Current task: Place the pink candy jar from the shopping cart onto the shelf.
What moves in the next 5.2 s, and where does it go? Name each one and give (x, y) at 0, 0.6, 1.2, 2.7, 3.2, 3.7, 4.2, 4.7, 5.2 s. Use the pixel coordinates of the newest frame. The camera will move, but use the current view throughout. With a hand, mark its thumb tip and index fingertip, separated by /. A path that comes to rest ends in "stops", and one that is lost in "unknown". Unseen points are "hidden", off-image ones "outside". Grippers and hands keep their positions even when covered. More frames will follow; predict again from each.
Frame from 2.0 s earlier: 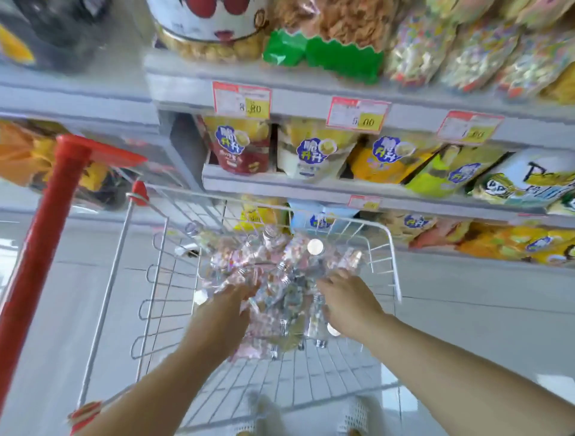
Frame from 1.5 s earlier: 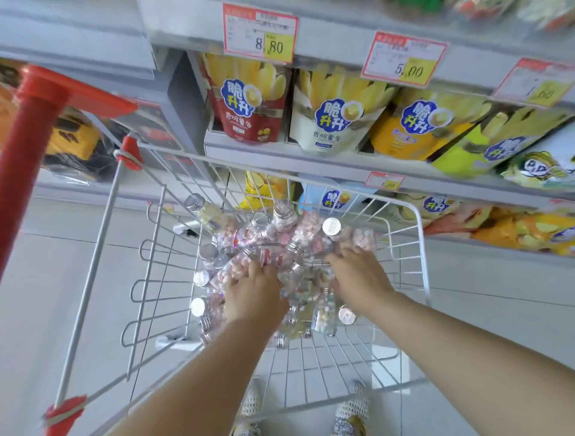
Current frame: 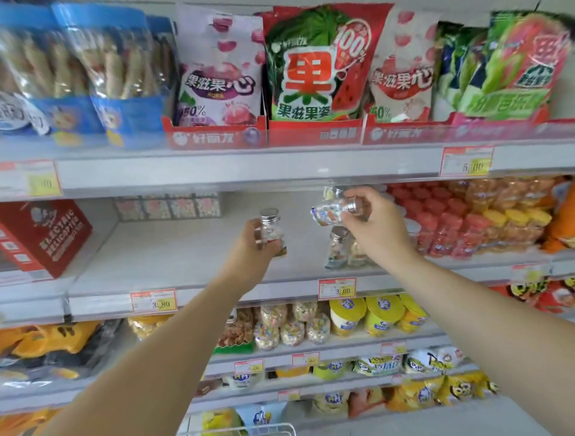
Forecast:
pastel candy jar with silver lid: (271, 232) (313, 248) (314, 249) hidden hidden (316, 249) stops
pastel candy jar with silver lid: (334, 211) (323, 223) (328, 231) hidden hidden hidden (332, 228) (332, 228) (335, 235)
pastel candy jar with silver lid: hidden hidden hidden hidden outside outside (289, 357) (269, 300) (271, 236)
left hand: (278, 242)/(267, 226) (321, 260)/(309, 239) (319, 261)/(309, 241) outside outside outside (286, 356)/(292, 350) (278, 318)/(281, 311) (278, 246)/(267, 227)
right hand: (345, 216)/(343, 197) (329, 221)/(311, 214) (325, 220)/(314, 218) outside outside outside/(253, 426) (301, 348)/(289, 326) (296, 301)/(284, 280) (329, 241)/(318, 224)

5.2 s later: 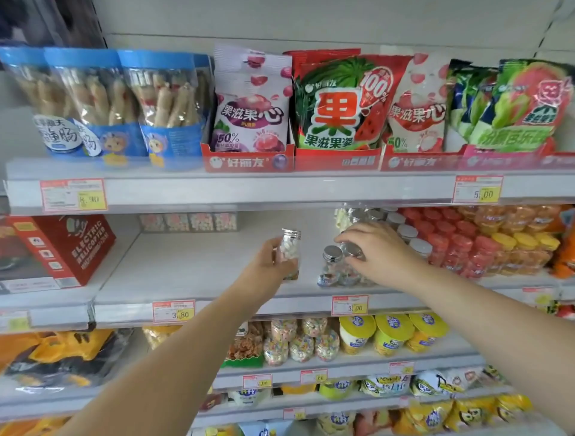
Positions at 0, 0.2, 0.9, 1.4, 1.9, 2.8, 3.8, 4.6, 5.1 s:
pastel candy jar with silver lid: (349, 253) (350, 242) stops
pastel candy jar with silver lid: (288, 253) (293, 242) (326, 247) stops
pastel candy jar with silver lid: hidden hidden hidden hidden hidden hidden outside (252, 408) (278, 268)
pastel candy jar with silver lid: hidden hidden hidden hidden hidden hidden outside (325, 435) (346, 268)
left hand: (295, 262)/(284, 243) (301, 252)/(292, 233) (320, 266)/(329, 251) (314, 264)/(320, 246) (256, 394)/(272, 381) outside outside (249, 402)/(241, 414) (271, 260)/(271, 259)
right hand: (344, 259)/(334, 242) (349, 241)/(339, 230) (351, 236)/(341, 234) (361, 238)/(343, 233) (304, 393)/(297, 391) outside outside outside/(312, 424) (349, 268)/(352, 264)

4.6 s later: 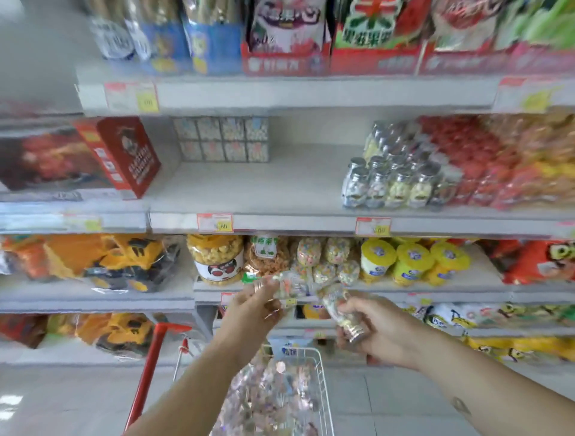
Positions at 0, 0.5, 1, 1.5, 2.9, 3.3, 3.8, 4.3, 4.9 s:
pastel candy jar with silver lid: (282, 288) (307, 181) (332, 151) (344, 161) (351, 162) (350, 160) (350, 159) (350, 159) hidden
pastel candy jar with silver lid: (342, 311) (372, 178) (374, 141) (365, 162) (371, 159) (372, 158) (373, 155) (364, 159) hidden
left hand: (280, 286)/(273, 295) (301, 175)/(301, 177) (336, 144)/(330, 147) (349, 161)/(349, 151) (344, 171)/(342, 166) (347, 172)/(351, 161) (339, 173)/(342, 159) (275, 288)/(286, 279) (248, 432)/(255, 422)
right hand: (334, 319)/(332, 307) (375, 177)/(378, 177) (385, 134)/(390, 140) (373, 146)/(371, 156) (373, 153)/(371, 154) (372, 154)/(367, 154) (375, 152)/(369, 147) (318, 299)/(311, 295) (297, 426)/(297, 420)

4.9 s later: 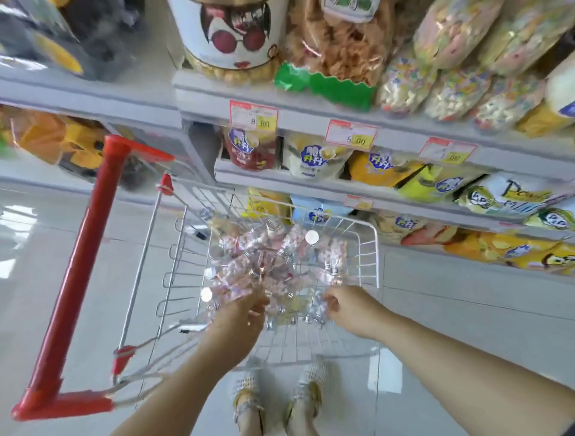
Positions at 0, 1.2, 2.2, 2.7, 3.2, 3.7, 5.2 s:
blue and yellow candy jar with silver lid: (316, 306) (301, 300) (342, 282) (341, 280) (336, 291) (339, 288) (195, 281)
left hand: (261, 313)/(270, 302) (283, 271)/(295, 251) (285, 282)/(295, 271) (295, 259)/(296, 233) (305, 300)/(309, 269) (311, 317)/(317, 287) (199, 286)/(202, 284)
right hand: (325, 312)/(322, 303) (299, 302)/(307, 296) (325, 284)/(331, 279) (327, 270)/(327, 273) (321, 282)/(323, 280) (323, 280)/(324, 280) (289, 296)/(262, 290)

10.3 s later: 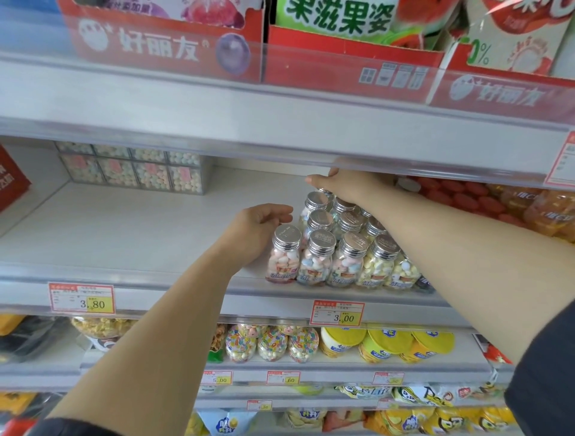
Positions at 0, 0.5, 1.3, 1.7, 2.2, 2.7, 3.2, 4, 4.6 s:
blue and yellow candy jar with silver lid: (325, 191) (327, 189) (330, 195) (327, 200) (322, 210) (314, 226) hidden hidden hidden
left hand: (274, 222)/(292, 213) (275, 223)/(293, 213) (276, 224)/(292, 214) (277, 222)/(292, 213) (274, 221)/(290, 213) (162, 300)/(187, 280) outside outside outside
right hand: (308, 178)/(334, 187) (326, 191)/(335, 194) (319, 185)/(341, 195) (329, 188)/(336, 185) (327, 185)/(339, 179) (267, 311)/(272, 289) outside outside outside

